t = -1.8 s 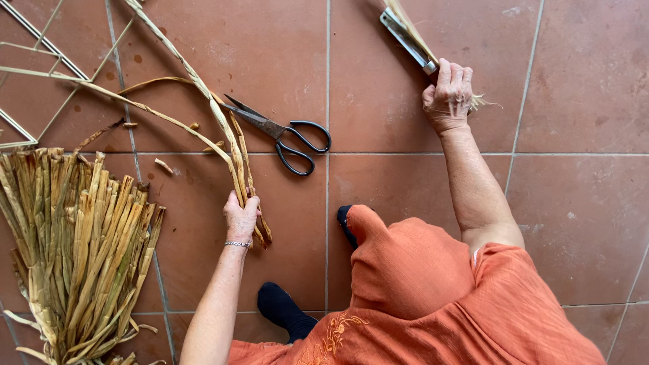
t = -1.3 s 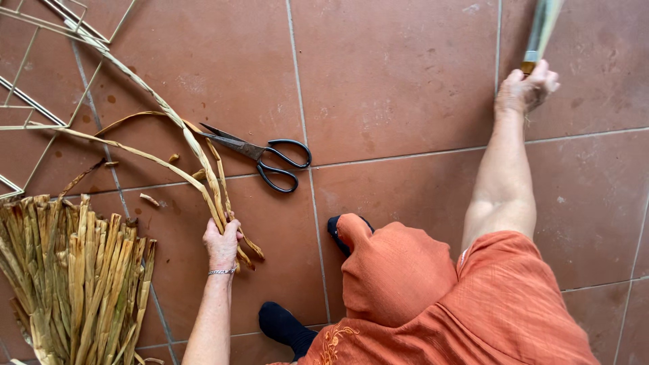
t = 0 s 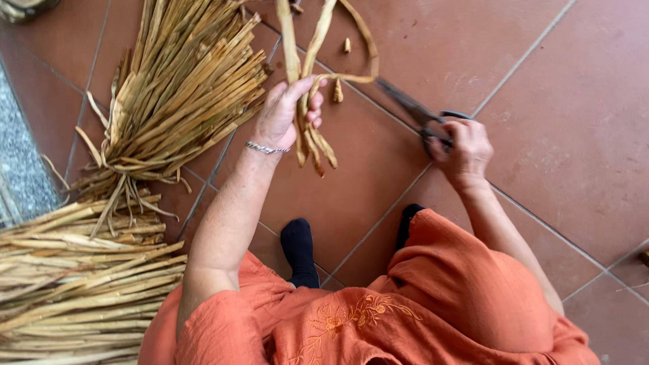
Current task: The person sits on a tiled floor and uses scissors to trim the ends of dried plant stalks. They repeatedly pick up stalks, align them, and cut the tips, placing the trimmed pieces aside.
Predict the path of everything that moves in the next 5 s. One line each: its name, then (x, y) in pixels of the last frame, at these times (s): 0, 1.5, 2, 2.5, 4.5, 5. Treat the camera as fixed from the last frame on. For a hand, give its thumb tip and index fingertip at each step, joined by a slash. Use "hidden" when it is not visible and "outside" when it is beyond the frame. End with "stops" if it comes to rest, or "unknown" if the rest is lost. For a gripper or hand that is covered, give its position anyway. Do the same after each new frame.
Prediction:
black scissors: (426, 120) outside stops
few long dried stalks: (307, 56) outside (564, 96) stops
loose bundle of dried stalks: hidden outside outside outside outside (366, 70)
left hand: (308, 78)/(322, 82) (495, 93)/(517, 43) unknown
right hand: (438, 137)/(449, 128) outside unknown

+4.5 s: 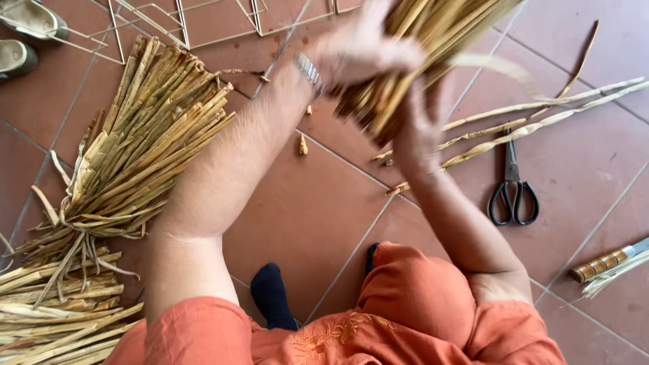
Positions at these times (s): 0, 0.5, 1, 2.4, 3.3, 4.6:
black scissors: (511, 173) (511, 173) (511, 173) (494, 211) (280, 206) (269, 212)
loose bundle of dried stalks: (426, 51) (328, 135) (344, 129) (320, 144) stops
thick dried stalk: hidden hidden hidden (275, 168) (315, 200) (316, 237)
left hand: (397, 84)/(408, 12) (278, 202)/(277, 170) (316, 117)/(313, 97) (286, 155)/(282, 139) (320, 180)/(315, 173) (313, 184)/(317, 185)
right hand: (418, 83)/(437, 54) (301, 210)/(300, 198) (342, 191)/(339, 193) (500, 226)/(516, 219) (343, 212)/(344, 193) (337, 221)/(341, 208)

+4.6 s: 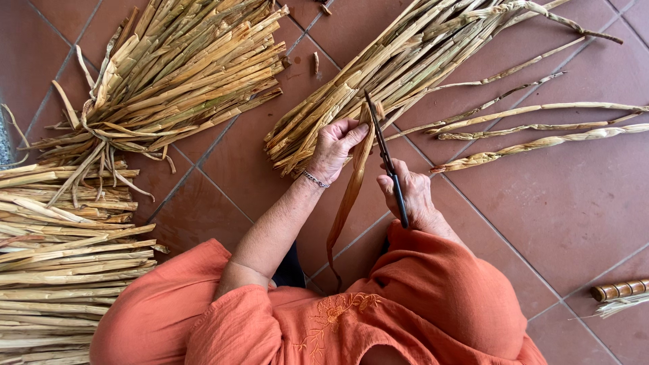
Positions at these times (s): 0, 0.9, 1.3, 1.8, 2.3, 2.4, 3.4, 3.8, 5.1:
black scissors: (387, 164) (426, 204) (414, 208) (442, 202) (479, 185) (492, 163) (462, 143) (448, 158) (475, 159)
loose bundle of dried stalks: (380, 73) (380, 73) (380, 73) (380, 73) (380, 73) (380, 73) (380, 73) (380, 73) (425, 63)
thick dried stalk: (352, 188) (431, 11) (585, 168) (573, 174) stops
left hand: (363, 128)/(366, 130) (326, 58)/(339, 40) (450, 147)/(443, 142) (362, 124)/(359, 114) (348, 117)/(350, 116) (350, 119)/(353, 116) (338, 99)/(339, 67) (357, 122)/(326, 54) (402, 79)/(401, 48)
right hand: (380, 175)/(386, 161) (413, 235)/(427, 221) (417, 262)/(426, 249) (429, 211)/(430, 202) (478, 194)/(457, 184) (501, 171)/(466, 160) (476, 148)/(444, 147) (456, 160)/(435, 162) (485, 165)/(447, 160)

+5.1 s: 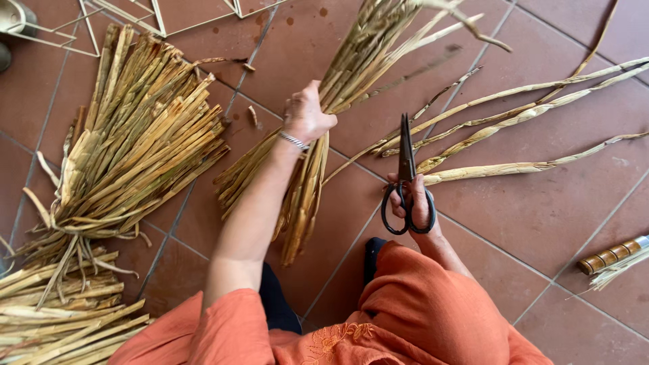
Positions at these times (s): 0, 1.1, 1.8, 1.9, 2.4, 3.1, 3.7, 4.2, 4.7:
black scissors: (407, 174) (381, 178) (390, 180) (388, 175) (372, 169) (389, 162) (378, 172) (370, 175) (371, 179)
loose bundle of dried stalks: (330, 106) (252, 170) (247, 159) stops
small handful of dried stalks: hidden hidden hidden hidden (348, 153) (325, 143) (325, 141) (333, 142) (333, 146)
left hand: (327, 116)/(319, 90) (237, 199)/(266, 203) (321, 125)/(314, 124) (323, 126)/(320, 128) (347, 155)/(349, 152) (335, 140)/(330, 137) (342, 141)/(336, 141) (349, 140)/(345, 138) (347, 142)/(347, 139)
right hand: (422, 175)/(390, 177) (393, 172)/(368, 184) (392, 184)/(381, 179) (387, 185)/(379, 174) (373, 178)/(368, 164) (388, 168)/(376, 168) (377, 181)/(372, 168) (370, 187)/(367, 171) (371, 193)/(365, 173)

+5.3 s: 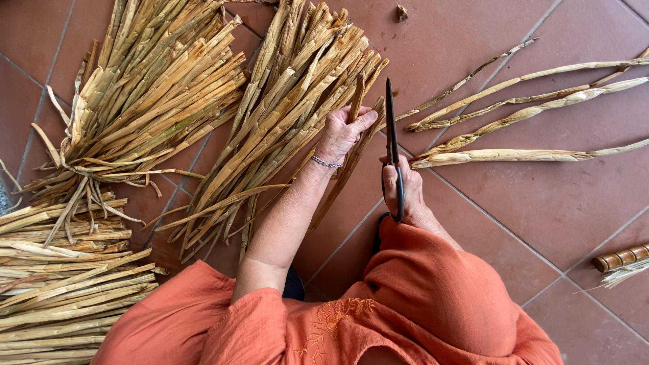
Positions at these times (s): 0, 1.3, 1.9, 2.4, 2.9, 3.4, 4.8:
black scissors: (392, 154) (397, 148) (392, 150) (414, 142) (398, 155) (394, 138) (381, 151)
small handful of dried stalks: (358, 117) (360, 103) (360, 102) (325, 83) (357, 77) (361, 91) (351, 89)
left hand: (373, 114)/(373, 115) (378, 116)/(375, 110) (377, 111)/(374, 108) (339, 79)/(339, 79) (364, 80)/(355, 78) (369, 101)/(368, 98) (357, 100)/(348, 99)
right hand: (388, 165)/(386, 155) (392, 161)/(393, 143) (386, 163)/(389, 146) (404, 150)/(403, 144) (400, 155)/(387, 158) (393, 147)/(390, 137) (349, 205)/(343, 179)

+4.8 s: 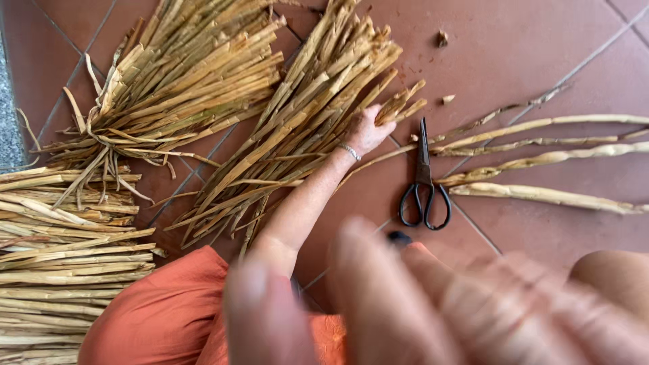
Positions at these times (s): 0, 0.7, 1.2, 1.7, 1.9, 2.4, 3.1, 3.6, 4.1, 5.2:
black scissors: (424, 174) (424, 174) (433, 182) (434, 182) (442, 180) (419, 169) (420, 172) (441, 172) (423, 172) (419, 171)
small handful of dried stalks: (390, 109) (392, 105) (415, 110) (397, 99) (396, 103) (397, 109) (398, 116) (386, 96) (399, 99) (400, 113)
left hand: (395, 121)/(385, 118) (395, 123)/(385, 112) (418, 124)/(413, 111) (408, 110)/(405, 100) (406, 114)/(401, 108) (406, 122)/(406, 113) (410, 130)/(408, 123) (397, 107)/(387, 103) (406, 110)/(402, 103) (412, 126)/(410, 122)
right hand: (378, 220)/(377, 194) (429, 216)/(440, 190) (423, 207)/(441, 191) (425, 207)/(448, 184) (433, 192)/(445, 179) (418, 180)/(415, 166) (412, 182)/(414, 174) (439, 180)/(430, 172) (421, 181)/(418, 173) (416, 183)/(416, 167)

